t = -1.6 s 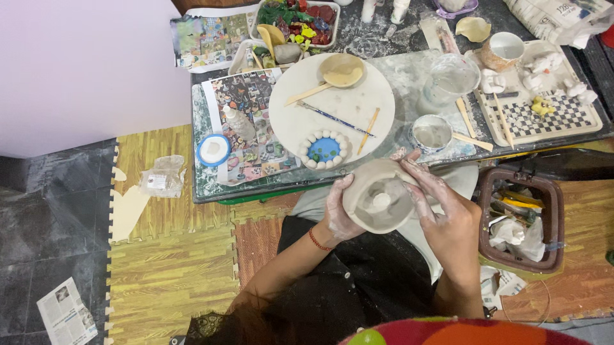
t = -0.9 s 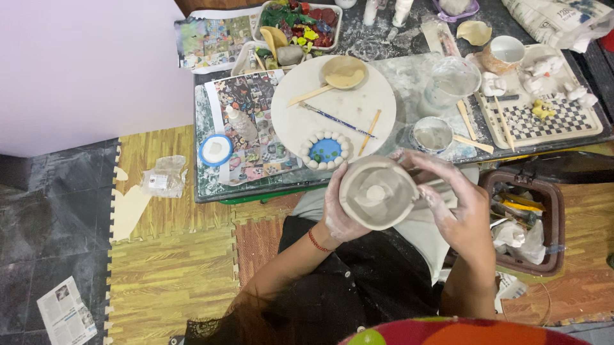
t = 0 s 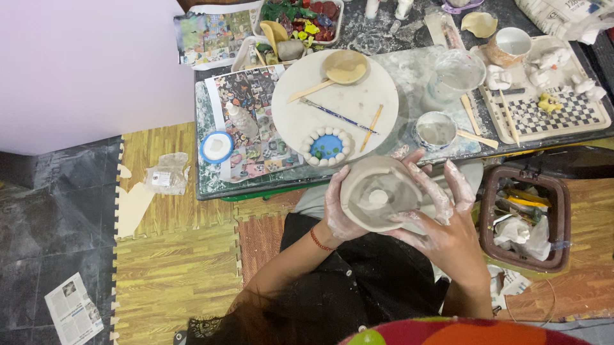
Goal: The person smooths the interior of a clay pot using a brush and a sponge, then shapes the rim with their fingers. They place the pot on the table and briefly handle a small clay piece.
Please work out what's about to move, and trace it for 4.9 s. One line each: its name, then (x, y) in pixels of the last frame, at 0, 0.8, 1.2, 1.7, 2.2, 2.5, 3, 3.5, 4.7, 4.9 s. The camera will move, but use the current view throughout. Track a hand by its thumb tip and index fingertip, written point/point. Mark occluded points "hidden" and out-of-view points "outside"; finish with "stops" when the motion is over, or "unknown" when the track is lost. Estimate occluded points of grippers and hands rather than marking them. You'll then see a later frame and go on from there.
grey clay pot with a central knob: (380, 195) (376, 189) (377, 195) (393, 207) (396, 211) (397, 213) (395, 215) (398, 217) (392, 210) (393, 211)
left hand: (341, 164)/(403, 153) (332, 162)/(392, 151) (335, 167)/(394, 161) (352, 170)/(393, 161) (355, 192)/(394, 171) (357, 193)/(402, 175) (387, 211)/(405, 178) (396, 197)/(409, 176) (392, 189)/(401, 148) (393, 190)/(404, 149)
right hand: (389, 230)/(402, 214) (369, 227)/(370, 213) (374, 248)/(416, 187) (373, 239)/(422, 174) (379, 246)/(425, 176) (378, 245)/(428, 181) (377, 245)/(426, 185) (378, 247)/(431, 187) (370, 247)/(445, 191) (370, 247)/(449, 195)

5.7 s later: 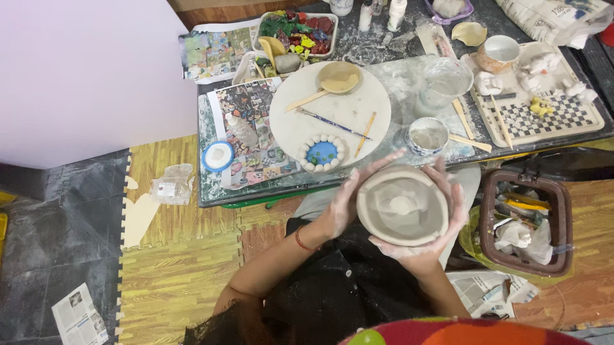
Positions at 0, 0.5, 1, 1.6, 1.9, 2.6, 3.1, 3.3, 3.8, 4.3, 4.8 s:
grey clay pot with a central knob: (402, 206) (394, 210) (401, 211) (402, 206) (397, 185) (490, 129) (450, 29) (436, 31) (402, 92) (397, 89) (396, 90)
left hand: (353, 166)/(397, 154) (363, 174)/(393, 164) (373, 182)/(392, 162) (369, 175)/(393, 153) (359, 160)/(381, 141) (440, 104)/(462, 113) outside/(441, 20) (408, 3)/(421, 28) (391, 67)/(390, 90) (391, 82)/(390, 81) (390, 83)/(394, 79)
right hand: (368, 241)/(457, 185) (433, 217)/(434, 164) (444, 211)/(434, 165) (465, 194)/(425, 159) (473, 172)/(430, 134) (578, 120)/(535, 93) outside/(461, 5) outside/(446, 15) (436, 45)/(423, 77) (413, 68)/(404, 73) (413, 82)/(403, 73)

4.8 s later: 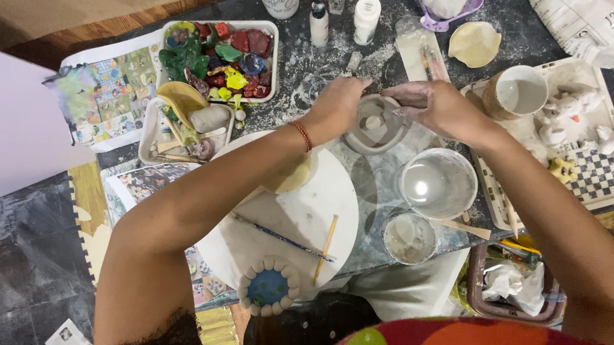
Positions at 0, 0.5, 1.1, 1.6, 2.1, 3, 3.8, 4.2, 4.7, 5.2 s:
left hand: (365, 109)/(372, 97) (368, 136)/(377, 69) (352, 136)/(381, 86) (367, 166)/(375, 88) (344, 135)/(348, 126) (363, 153)/(360, 139) (352, 129)/(337, 118) (352, 126)/(349, 122) (349, 117)/(347, 116) (358, 115)/(361, 94)
right hand: (401, 116)/(386, 95) (397, 131)/(387, 83) (400, 155)/(387, 96) (396, 158)/(385, 94) (415, 147)/(398, 126) (416, 155)/(396, 122) (410, 118)/(420, 103) (401, 119)/(408, 95) (400, 122)/(398, 88) (400, 120)/(399, 86)

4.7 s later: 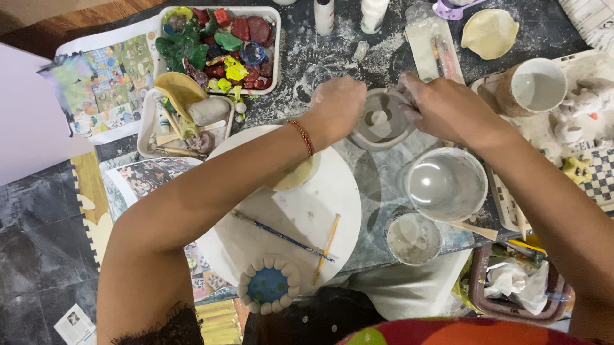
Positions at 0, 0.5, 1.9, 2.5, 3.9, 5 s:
small blue clay pond with white pebble rim: (268, 285) (268, 285) (268, 285) (268, 285) (260, 305) (312, 284)
left hand: (354, 108)/(352, 107) (364, 107)/(367, 84) (360, 143)/(362, 125) (365, 142)/(366, 136) (227, 313)/(226, 271) (277, 281)/(301, 241)
right hand: (407, 114)/(406, 79) (408, 113)/(409, 77) (409, 151)/(399, 131) (422, 146)/(408, 122) (283, 333)/(266, 270) (319, 309)/(342, 263)

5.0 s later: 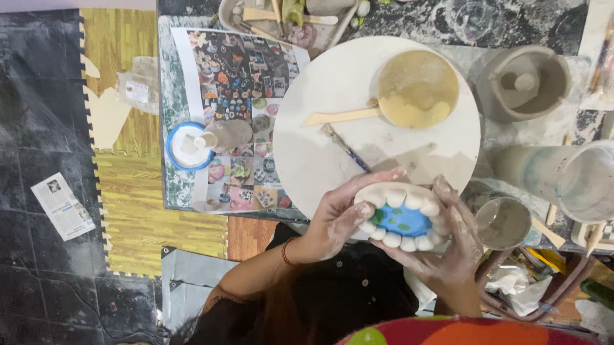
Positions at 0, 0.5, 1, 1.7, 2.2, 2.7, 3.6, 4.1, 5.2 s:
small blue clay pond with white pebble rim: (400, 218) (403, 225) (369, 212) (395, 153) (418, 157) stops
left hand: (369, 203)/(392, 174) (359, 198)/(400, 185) (352, 188)/(366, 171) (371, 158)/(376, 139) (456, 187)/(450, 170) (459, 199)/(463, 194) (473, 196)/(485, 206) (431, 173)/(449, 173) (433, 192)/(448, 176)
right hand: (379, 247)/(452, 204) (384, 248)/(442, 207) (348, 235)/(401, 183) (369, 183)/(422, 125) (438, 195)/(471, 162) (499, 227)/(527, 209) (504, 228)/(538, 223) (491, 201)/(512, 203) (486, 182)/(500, 190)

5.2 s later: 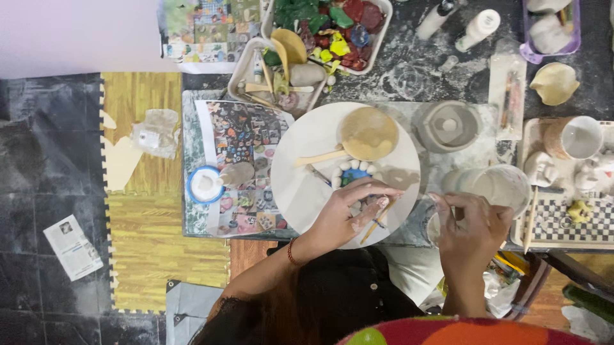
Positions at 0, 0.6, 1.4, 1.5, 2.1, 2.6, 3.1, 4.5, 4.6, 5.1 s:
tall clear plastic water cup: (491, 189) (491, 189) (491, 189) (491, 189) (491, 189) (498, 193) (576, 148) (503, 49) stops
left hand: (387, 205)/(399, 193) (382, 207)/(377, 199) (364, 183)/(362, 176) (376, 189)/(384, 176) (431, 209)/(437, 195) (449, 222)/(461, 191) (451, 190)/(461, 158) (310, 112)/(318, 77) (309, 113)/(316, 77) (305, 112)/(309, 75)
right hand: (435, 199)/(446, 205) (447, 193)/(457, 192) (443, 204)/(446, 195) (428, 211)/(437, 210) (517, 239)/(559, 221) (443, 206)/(526, 193) (506, 160)/outside (375, 45)/(381, 47) (374, 42)/(381, 44) (382, 32)/(381, 40)

